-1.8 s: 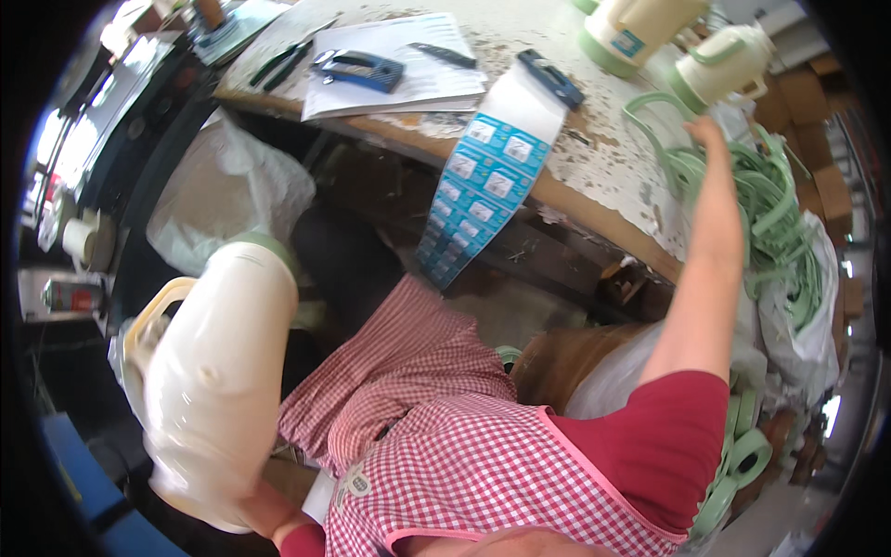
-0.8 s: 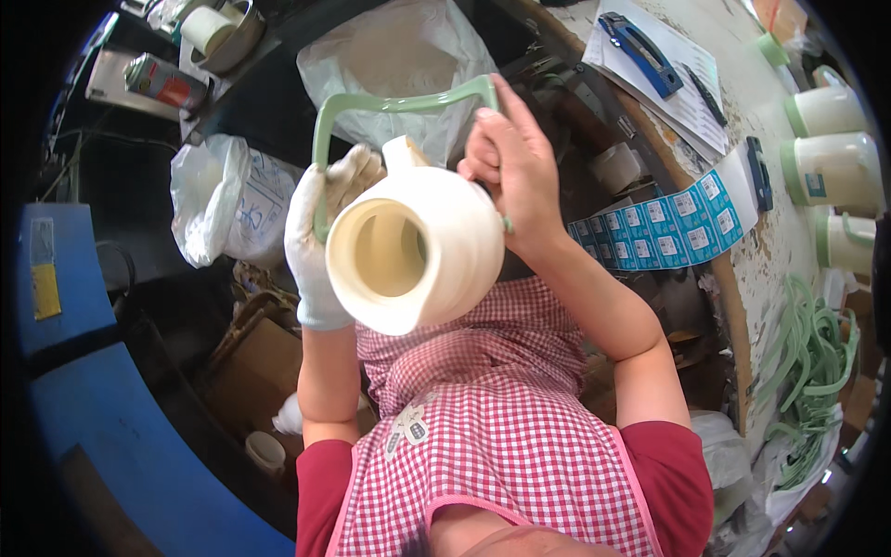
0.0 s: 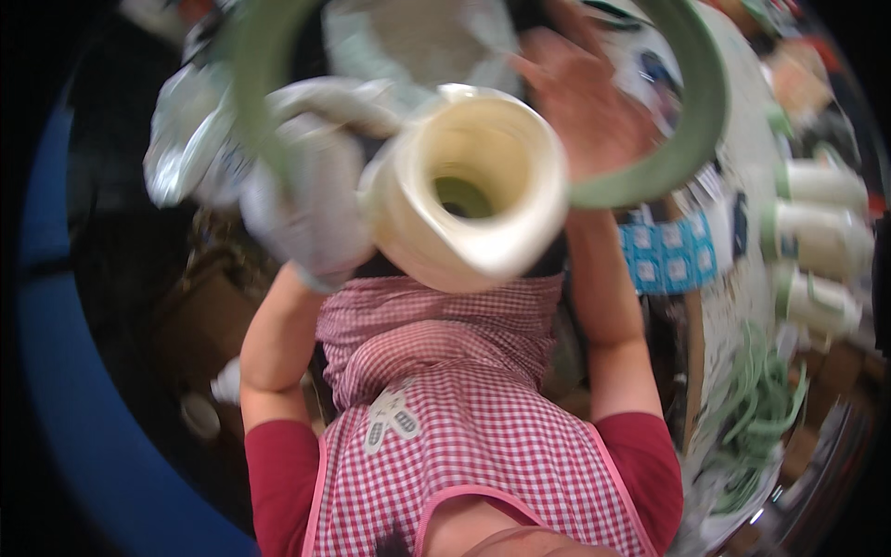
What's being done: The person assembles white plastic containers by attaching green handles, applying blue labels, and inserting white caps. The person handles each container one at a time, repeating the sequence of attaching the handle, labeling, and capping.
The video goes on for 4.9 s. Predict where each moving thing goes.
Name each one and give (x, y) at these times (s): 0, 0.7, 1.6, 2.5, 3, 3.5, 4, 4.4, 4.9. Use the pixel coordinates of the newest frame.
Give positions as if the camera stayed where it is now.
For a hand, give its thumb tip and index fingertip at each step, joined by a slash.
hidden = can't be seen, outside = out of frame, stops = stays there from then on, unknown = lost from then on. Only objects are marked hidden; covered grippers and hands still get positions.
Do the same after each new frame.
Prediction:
white plastic jug with green base: (466, 188) (784, 190) (807, 184) stops
white plastic jug: hidden hidden (284, 214) (418, 198) (415, 203) (356, 266) (415, 223) stops
blue barcode label: hidden hidden (701, 255) (465, 271) (448, 278) hidden hidden hidden hidden
left hand: (360, 113)/(355, 96) (308, 360)/(292, 350) (255, 297)/(234, 274) (376, 286)/(363, 246) (376, 294)/(362, 252) (222, 152)/(269, 55) (407, 73)/(419, 80) stops
right hand: (563, 72)/(524, 39) (827, 194)/(835, 207) (713, 269)/(717, 266) (476, 267)/(478, 244) (471, 267)/(490, 240) (470, 174)/(435, 223) (697, 135)/(703, 136) (720, 134)/(716, 134) (706, 134)/(708, 135)

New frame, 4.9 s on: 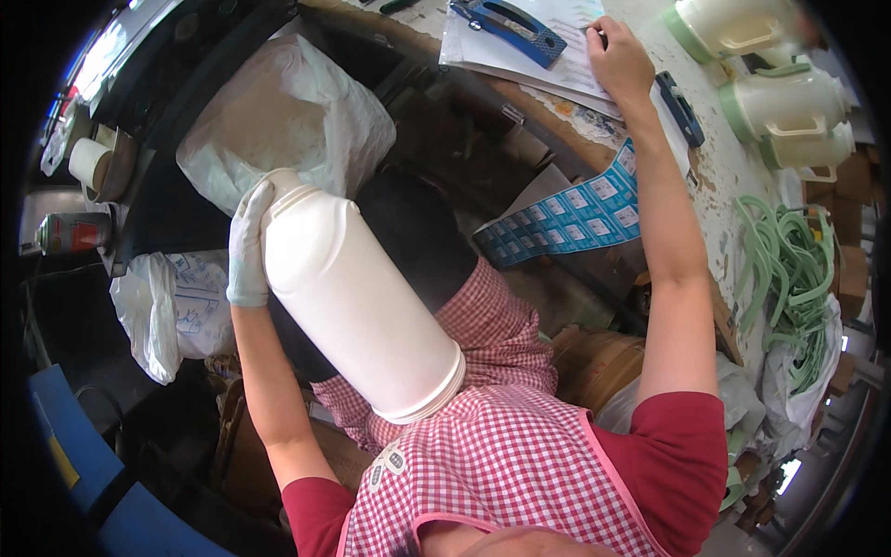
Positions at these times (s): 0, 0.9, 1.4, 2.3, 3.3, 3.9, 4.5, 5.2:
white plastic jug: (359, 299) (352, 310) (358, 301) (346, 365) (225, 356) (244, 356) (246, 360) (61, 343)
small logo sticker: (593, 28) (329, 291) (342, 279) hidden hidden hidden hidden hidden
small black knife: hidden hidden (601, 9) outside (583, 48) stops
left hand: (263, 187)/(283, 180) (299, 293)/(275, 248) (263, 207)/(248, 207) (317, 345)/(271, 210) (284, 354)/(203, 315) (314, 367)/(232, 328) (318, 372)/(234, 329) (112, 502)/(88, 480)
right hand: (593, 32)/(596, 31) (349, 274)/(370, 253) (544, 15)/(585, 8) (304, 54)/(338, 37) (279, 365)/(217, 359) (302, 370)/(276, 369) (301, 380)/(279, 381) unknown

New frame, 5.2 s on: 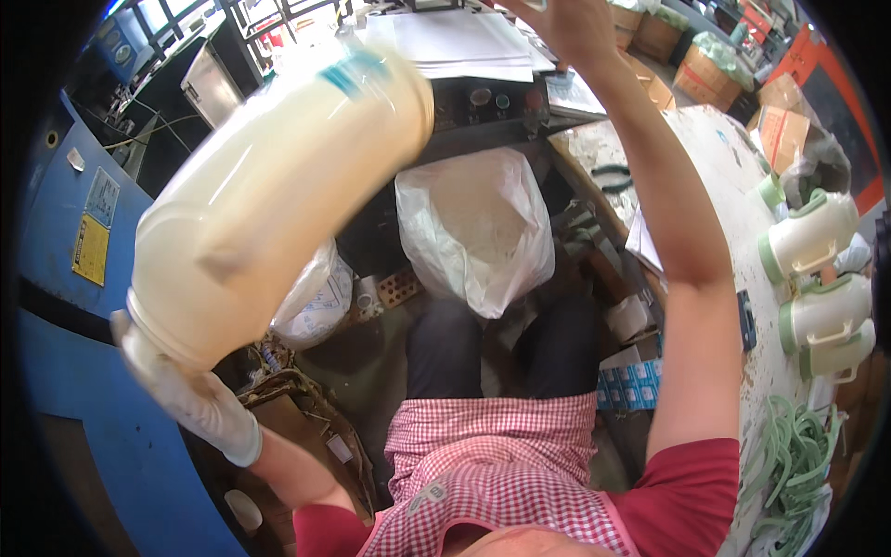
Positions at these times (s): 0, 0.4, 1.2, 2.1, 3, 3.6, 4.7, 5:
white plastic jug: (271, 202) (728, 214) (494, 248) (476, 327) (468, 353) (498, 380) stops
blue barcode label: (355, 72) (584, 97) hidden (457, 237) (405, 309) (448, 350) (462, 386) (465, 372)
round green base cap: hidden hidden hidden hidden hidden (795, 420) (490, 298) (490, 297)
left hand: (184, 349)/(149, 304) (332, 230)/(386, 173) (383, 197)/(388, 177) (456, 204)/(477, 200) (403, 258)/(422, 245) (439, 261)/(490, 253) (459, 402)/(445, 277) (480, 352)/(456, 279)
right hand: outside (849, 306)/(876, 242) (490, 137)/(497, 112) outside outside/(760, 553) (769, 491)/(801, 460) (503, 367)/(536, 273) (508, 352)/(526, 282)

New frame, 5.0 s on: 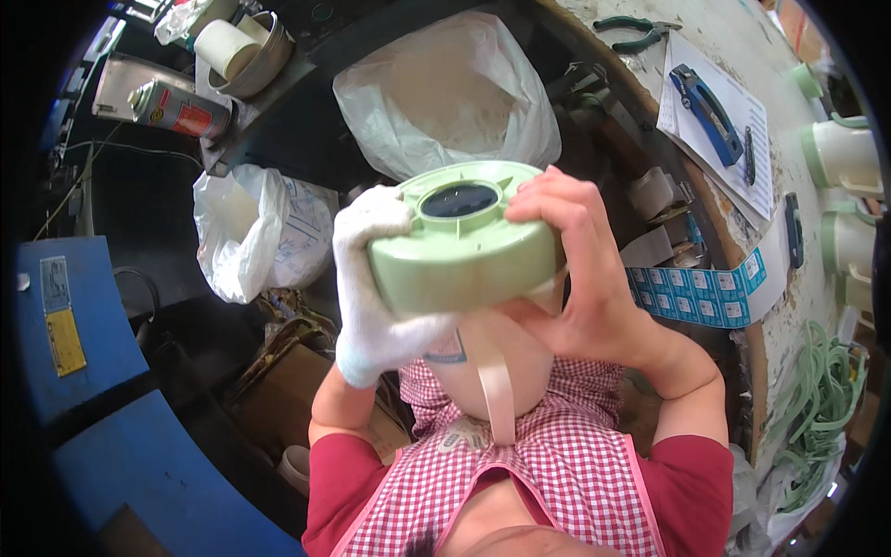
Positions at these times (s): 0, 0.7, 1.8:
white plastic jug: (490, 355) (547, 328) (507, 386)
blue barcode label: (445, 348) (502, 259) hidden
round green base cap: (464, 234) (570, 184) hidden
left hand: (467, 305)/(405, 222) (508, 358)/(512, 318) (286, 345)/(360, 356)
right hand: (503, 304)/(513, 211) (575, 242)/(617, 159) (589, 223)/(610, 113)

